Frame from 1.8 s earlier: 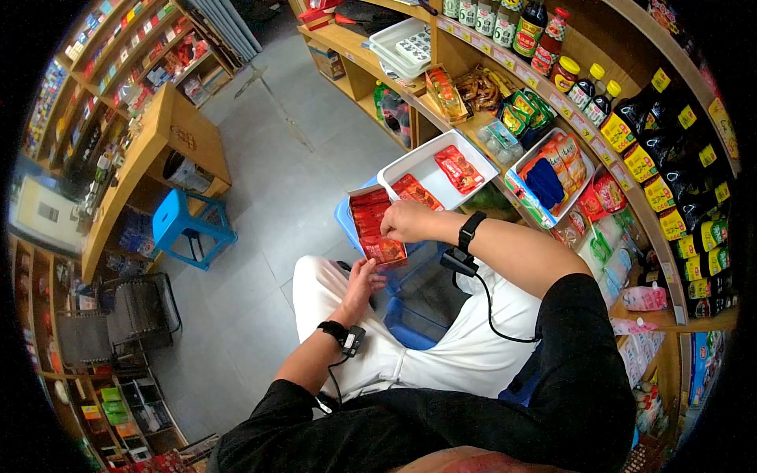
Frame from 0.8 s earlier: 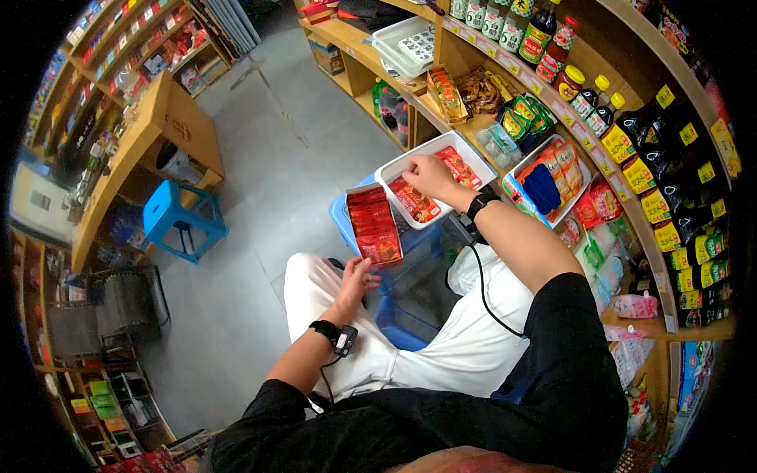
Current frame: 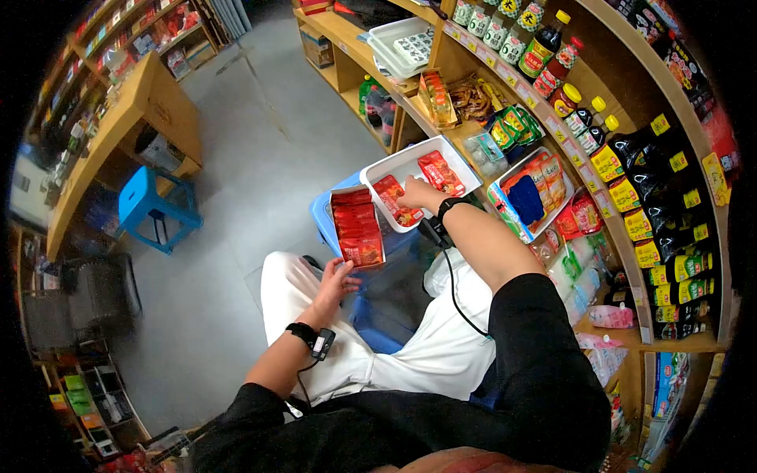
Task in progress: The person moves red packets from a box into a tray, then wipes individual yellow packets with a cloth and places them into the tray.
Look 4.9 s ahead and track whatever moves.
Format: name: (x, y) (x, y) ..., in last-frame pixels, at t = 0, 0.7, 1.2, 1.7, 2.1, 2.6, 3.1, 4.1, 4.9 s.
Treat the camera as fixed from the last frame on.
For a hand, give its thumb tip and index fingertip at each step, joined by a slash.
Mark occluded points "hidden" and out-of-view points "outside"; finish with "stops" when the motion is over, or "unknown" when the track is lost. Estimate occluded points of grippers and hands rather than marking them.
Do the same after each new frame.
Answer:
red snack packet: (396, 200) (390, 199) (390, 196) (392, 195) (408, 187) (401, 175) (366, 218) (336, 265) (347, 265)
right hand: (399, 198)/(409, 182) (386, 205)/(399, 187) (391, 197)/(404, 183) (396, 182)/(400, 180) (412, 170)/(414, 167) (421, 148)/(421, 147) (383, 171)/(378, 163) (367, 229)/(368, 220) (371, 237)/(371, 232)

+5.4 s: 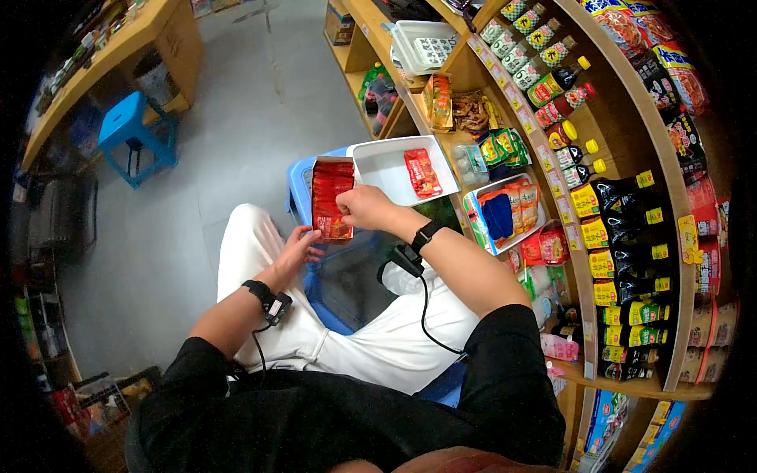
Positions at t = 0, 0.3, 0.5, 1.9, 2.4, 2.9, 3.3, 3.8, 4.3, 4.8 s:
red snack packet: (422, 173) (422, 173) (422, 173) (418, 165) (419, 169) (422, 172) (418, 179) (409, 179) (379, 184) (379, 183)
right hand: (346, 214)/(348, 208) (348, 216)/(352, 213) (348, 216)/(352, 211) (407, 177)/(416, 175) (411, 180)/(423, 169) (410, 186)/(423, 172) (405, 185)/(421, 174) (400, 191)/(418, 169) (378, 199)/(390, 176) (380, 181)/(385, 178)

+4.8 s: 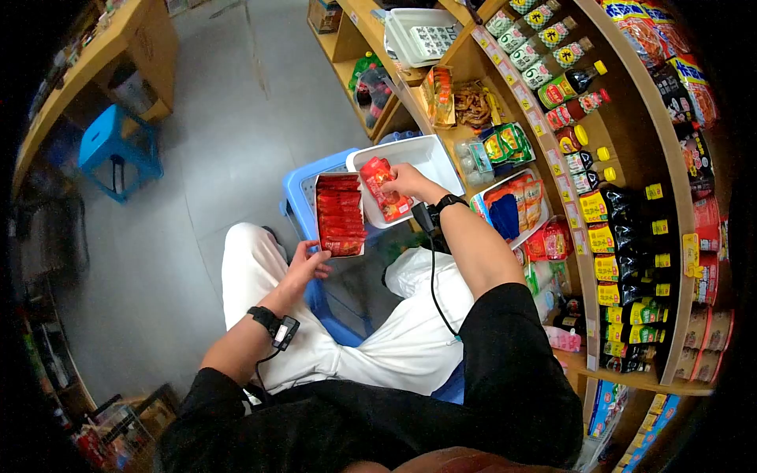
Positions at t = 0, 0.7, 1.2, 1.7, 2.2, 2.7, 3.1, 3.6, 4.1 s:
red snack packet: (382, 186) (404, 171) (394, 164) (379, 178) (355, 227) (345, 239) stops
red snack packet: (394, 206) (434, 232) stops
right hand: (385, 186)/(390, 182) (408, 161)/(404, 157) (410, 147)/(406, 157) (396, 159)/(390, 165) (363, 216)/(366, 218) (354, 227)/(361, 221) (352, 228)/(361, 220) (361, 232)/(368, 226) (362, 245)/(363, 240)

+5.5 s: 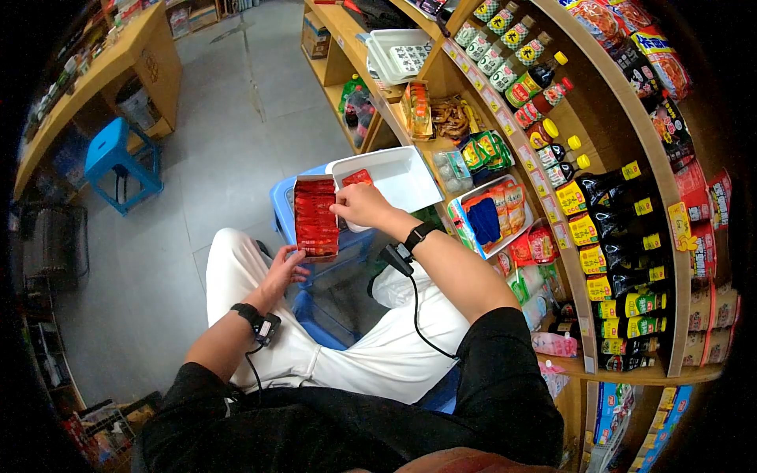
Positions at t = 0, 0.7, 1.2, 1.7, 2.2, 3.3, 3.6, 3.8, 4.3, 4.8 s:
red snack packet: (360, 183) (362, 195) (362, 193) (357, 190) (353, 189) (365, 184) (374, 184) (375, 184) (366, 177) (347, 179)
right hand: (332, 207)/(342, 206) (368, 191)/(376, 186) (370, 196)/(379, 183) (358, 200)/(375, 179) (359, 209)/(372, 181) (367, 171)/(373, 169) (369, 163)/(376, 169) (366, 162)/(371, 168) (372, 150)/(372, 155) (373, 150)/(372, 152)

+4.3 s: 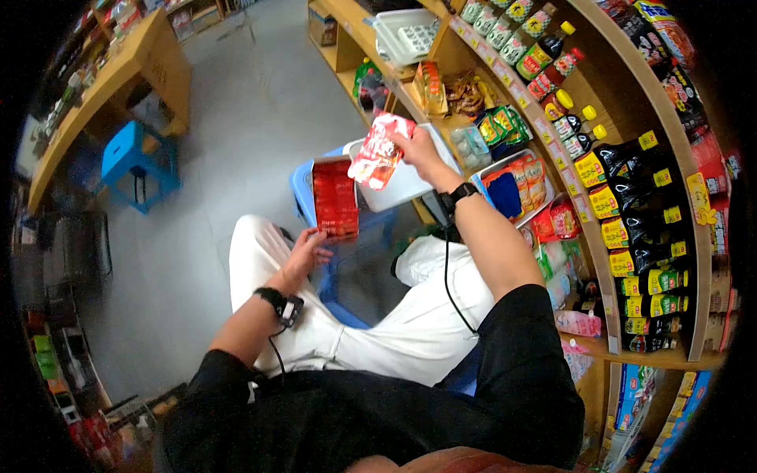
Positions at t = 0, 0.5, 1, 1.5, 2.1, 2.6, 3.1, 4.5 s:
red snack packet: (381, 151) (373, 146) (344, 169) (330, 207) (337, 222) stops
right hand: (387, 128)/(388, 133) (387, 127)/(387, 129) (359, 157)/(357, 159) (350, 192)/(350, 189) (353, 212)/(356, 209) (345, 217)/(349, 213) stops

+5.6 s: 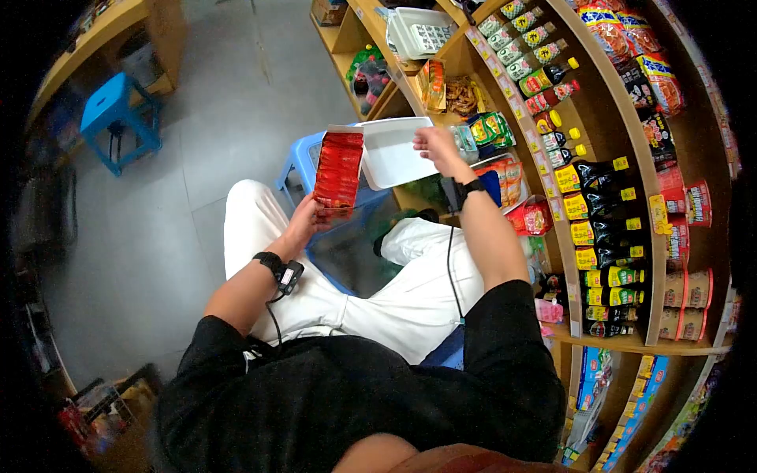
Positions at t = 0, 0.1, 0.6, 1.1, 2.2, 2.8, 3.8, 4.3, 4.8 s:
red display box of snack packets: (338, 169) (334, 167) (325, 129) (319, 118) (402, 90) (431, 81) (439, 79) (448, 80) (448, 80)
yellow display box of snack packets: (432, 85) (432, 85) (432, 85) (430, 85) (499, 119) (497, 139) (488, 135) (466, 123) (399, 136)
left hand: (323, 202)/(330, 190) (321, 201)/(327, 189) (302, 163)/(310, 161) (292, 149)/(306, 150) (385, 104)/(388, 114) (422, 82)/(420, 86) (422, 68)/(423, 83) (429, 85)/(421, 111) (390, 146)/(377, 133)
right hand: (418, 126)/(417, 131) (430, 118)/(429, 123) (455, 115)/(458, 126) (436, 103)/(445, 111) (501, 150)/(492, 147) (499, 176)/(492, 169) (494, 175)/(486, 169) (471, 152)/(462, 147) (421, 158)/(409, 160)

